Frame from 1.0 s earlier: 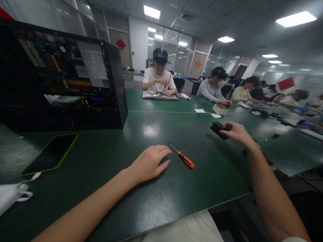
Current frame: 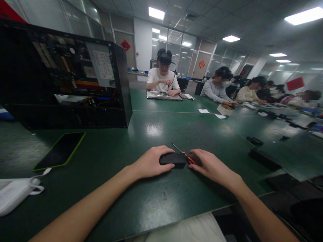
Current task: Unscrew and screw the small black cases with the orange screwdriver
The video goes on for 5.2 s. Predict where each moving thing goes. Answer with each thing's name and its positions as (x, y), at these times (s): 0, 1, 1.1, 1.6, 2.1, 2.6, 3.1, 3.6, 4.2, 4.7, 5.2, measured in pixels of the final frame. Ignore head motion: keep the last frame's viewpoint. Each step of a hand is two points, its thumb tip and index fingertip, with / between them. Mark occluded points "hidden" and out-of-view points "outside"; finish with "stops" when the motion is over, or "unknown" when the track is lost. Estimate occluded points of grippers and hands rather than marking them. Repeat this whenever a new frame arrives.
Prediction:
orange screwdriver: (185, 155) (190, 144) (189, 144) (189, 144) (189, 143) (189, 145) (188, 144) (187, 150) (184, 153) (185, 149) (183, 152)
left hand: (173, 166)/(177, 155) (180, 168)/(183, 159) (180, 169)/(182, 159) (180, 169)/(182, 159) (180, 168)/(182, 159) (180, 169)/(182, 159) (179, 169)/(182, 159) (169, 174)/(177, 159) (171, 172)/(178, 160) (180, 170)/(180, 160) (176, 172)/(178, 163)
right hand: (190, 166)/(188, 155) (194, 134)/(192, 132) (193, 135)/(191, 133) (192, 135)/(189, 132) (193, 133)/(190, 131) (192, 135)/(190, 134) (189, 141)/(188, 139) (191, 142)/(192, 140) (184, 147)/(181, 145) (184, 153)/(182, 149) (187, 153)/(186, 148)

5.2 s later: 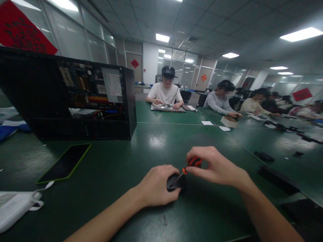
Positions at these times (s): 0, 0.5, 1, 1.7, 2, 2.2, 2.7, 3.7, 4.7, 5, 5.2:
orange screwdriver: (186, 169) (206, 166) (204, 166) (203, 166) (205, 165) (204, 166) (200, 167) (189, 176) (199, 178) (195, 187) (191, 185)
small black case with green circuit board: (176, 183) (178, 184) (178, 185) (178, 186) (178, 188) (178, 188) (179, 188) (177, 196) (178, 188) (177, 181) (176, 181)
flat black case lid: (175, 181) (178, 182) (178, 183) (178, 185) (179, 186) (178, 186) (179, 186) (177, 194) (178, 185) (177, 178) (176, 177)
left hand: (178, 191)/(181, 180) (184, 192)/(186, 179) (185, 194)/(187, 180) (186, 195)/(187, 181) (185, 197)/(187, 182) (185, 198)/(188, 182) (185, 200)/(187, 183) (183, 210)/(187, 192) (183, 198)/(186, 180) (181, 188)/(182, 174) (181, 186)/(180, 173)
right hand: (189, 170)/(189, 165) (207, 162)/(207, 165) (207, 164)/(206, 167) (206, 166)/(204, 165) (208, 164)/(206, 164) (207, 165)/(205, 165) (202, 167)/(200, 166) (187, 173)/(190, 175) (198, 177)/(203, 180) (198, 194)/(196, 189) (192, 194)/(188, 187)

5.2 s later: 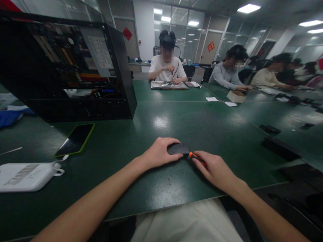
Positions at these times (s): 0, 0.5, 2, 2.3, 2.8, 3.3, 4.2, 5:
orange screwdriver: (192, 155) (194, 158) (201, 156) (201, 156) (191, 158) (188, 159) (202, 134) (191, 131)
flat black case lid: (178, 149) (176, 149) (178, 150) (179, 150) (179, 150) (178, 149) (172, 128) (169, 134)
left hand: (182, 155)/(182, 145) (176, 159)/(182, 147) (181, 161)/(183, 146) (181, 161)/(183, 146) (181, 161)/(183, 145) (171, 156)/(174, 146) (168, 132)/(168, 131) (166, 129)/(165, 129)
right hand: (193, 162)/(189, 156) (196, 164)/(192, 158) (202, 161)/(204, 159) (202, 161)/(206, 159) (193, 163)/(197, 162) (188, 164)/(192, 163) (203, 138)/(203, 139) (192, 134)/(195, 135)

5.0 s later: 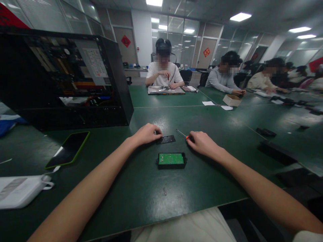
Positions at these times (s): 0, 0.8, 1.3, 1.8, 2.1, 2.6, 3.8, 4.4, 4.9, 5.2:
small black case with green circuit board: (172, 160) (171, 160) (171, 160) (171, 160) (171, 159) (172, 159) (242, 128) (240, 130) stops
flat black case lid: (166, 140) (165, 140) (165, 140) (165, 140) (165, 140) (165, 140) (165, 140) (162, 139) (177, 125) (233, 116)
right hand: (188, 140)/(191, 141) (173, 172)/(168, 147) (172, 170)/(167, 150) (172, 171)/(167, 152) (173, 170)/(169, 152) (173, 169)/(171, 156) (238, 127)/(246, 126) (166, 143)/(164, 136) (178, 129)/(182, 128) (228, 115)/(229, 116)

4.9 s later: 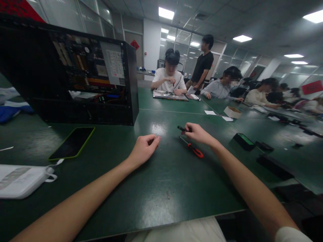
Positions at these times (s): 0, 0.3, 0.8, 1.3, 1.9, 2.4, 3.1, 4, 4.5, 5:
flat black case lid: (184, 130) (236, 127) (243, 137) (241, 137) (241, 136) (241, 136) (247, 141) stops
small black case: (275, 167) hidden hidden hidden hidden hidden (273, 159) (264, 160) (178, 156) (171, 156)
left hand: (161, 138)/(155, 149) (163, 140)/(157, 151) (163, 140)/(158, 151) (164, 142)/(158, 153) (165, 143)/(158, 154) (167, 145)/(159, 155) (168, 145)/(160, 156) (170, 148)/(162, 159) (171, 156)/(173, 144) (173, 159)/(174, 151)
right hand: (183, 134)/(186, 133) (230, 126)/(231, 127) (240, 136)/(244, 136) (239, 135)/(242, 136) (241, 135)/(241, 134) (241, 135)/(244, 136) (265, 153)/(271, 152) (265, 163)/(272, 161) (181, 163)/(184, 161) (174, 163)/(173, 155)

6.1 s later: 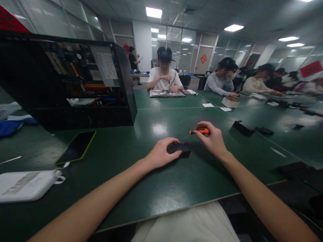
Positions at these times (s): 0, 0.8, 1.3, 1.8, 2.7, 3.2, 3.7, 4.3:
orange screwdriver: (193, 132) (208, 141) (207, 124) (193, 131) (202, 123) (185, 137) (183, 136) (195, 142)
small black case: (179, 151) (180, 156) (180, 155) (179, 156) (179, 156) (177, 157) stops
left hand: (180, 152)/(181, 144) (182, 158)/(184, 149) (185, 160)/(185, 151) (185, 160)/(185, 150) (182, 163)/(182, 149) (178, 164)/(180, 151) stops
right hand: (196, 131)/(198, 126) (188, 133)/(182, 127) (205, 110)/(200, 108) (195, 119)/(193, 116) (194, 120)/(192, 115) (185, 130)/(182, 124) (185, 135)/(177, 135) (198, 144)/(199, 147)

